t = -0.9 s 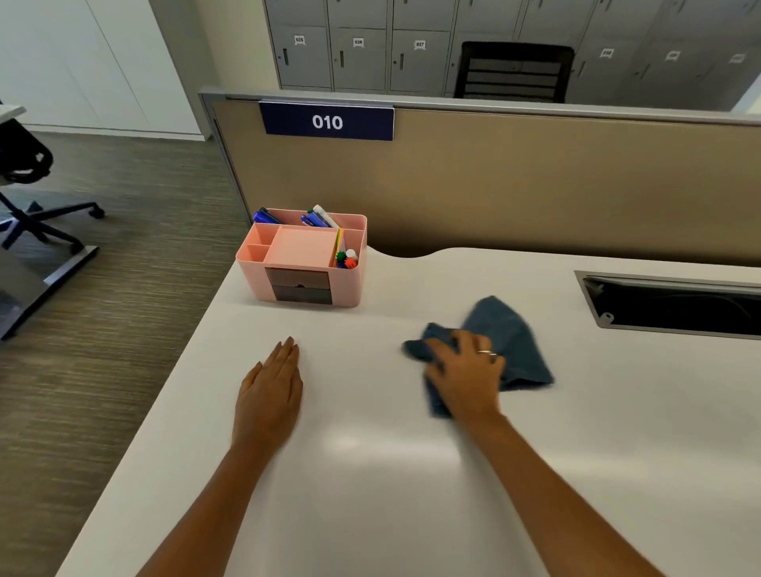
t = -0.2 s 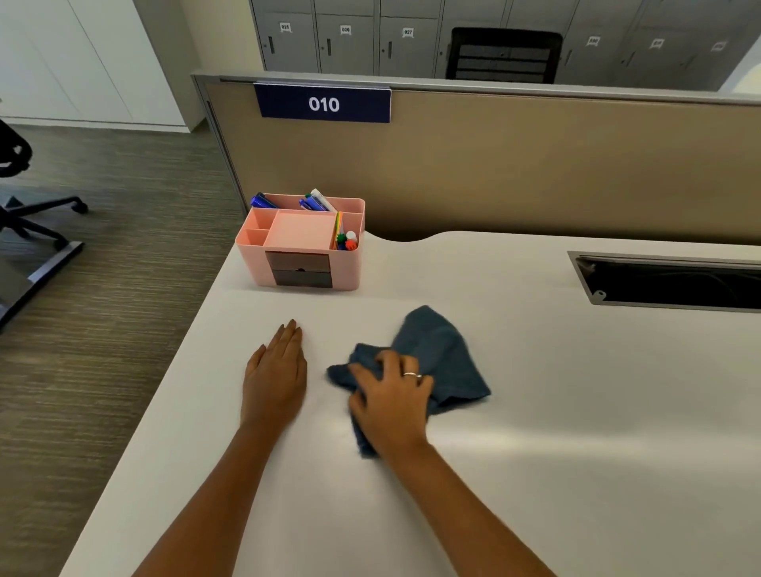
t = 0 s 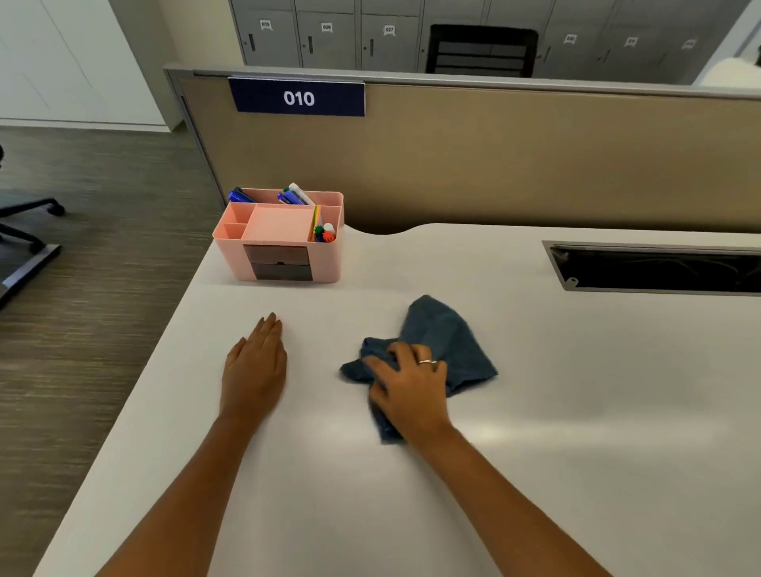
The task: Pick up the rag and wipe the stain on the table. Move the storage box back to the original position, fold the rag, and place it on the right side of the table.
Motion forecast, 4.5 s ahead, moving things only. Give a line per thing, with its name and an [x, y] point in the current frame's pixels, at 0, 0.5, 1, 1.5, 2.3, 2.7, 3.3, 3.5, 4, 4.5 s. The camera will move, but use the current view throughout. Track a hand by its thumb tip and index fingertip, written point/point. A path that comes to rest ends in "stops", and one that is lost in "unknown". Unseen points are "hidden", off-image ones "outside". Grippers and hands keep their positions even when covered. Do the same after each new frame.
blue cloth rag: [426, 357] [624, 384] [385, 348] [510, 360] [458, 407] stops
pink desk storage box: [281, 237] [281, 237] [281, 237] [281, 237] [281, 237] [281, 237] [321, 223] [384, 224] [484, 248] [489, 255]
left hand: [274, 345]/[275, 319] [244, 386]/[247, 352] [239, 387]/[241, 353] [238, 387]/[240, 355] [223, 357]/[227, 337] [206, 233]/[204, 233] [256, 214]/[259, 227] [324, 214]/[325, 228] [437, 234]/[428, 245] [446, 235]/[434, 247]
right hand: [380, 389]/[375, 366] [558, 366]/[569, 348] [328, 377]/[328, 354] [457, 381]/[457, 366] [385, 403]/[396, 398] [340, 214]/[352, 226] [376, 210]/[375, 219] [442, 207]/[439, 218] [543, 233]/[539, 247] [557, 236]/[549, 252]

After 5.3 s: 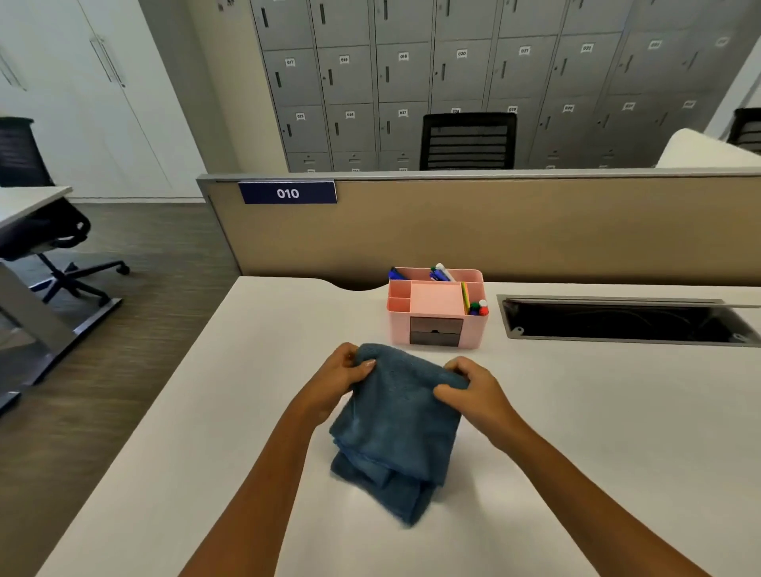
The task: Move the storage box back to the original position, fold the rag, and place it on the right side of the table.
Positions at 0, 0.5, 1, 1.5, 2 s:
blue cloth rag: [398, 426] [453, 361] [532, 373] outside outside
left hand: [374, 360]/[372, 357] [422, 356]/[423, 348] [540, 317]/[534, 310] outside/[732, 391] outside
right hand: [436, 387]/[439, 380] [493, 313]/[491, 288] [568, 374]/[543, 373] outside outside

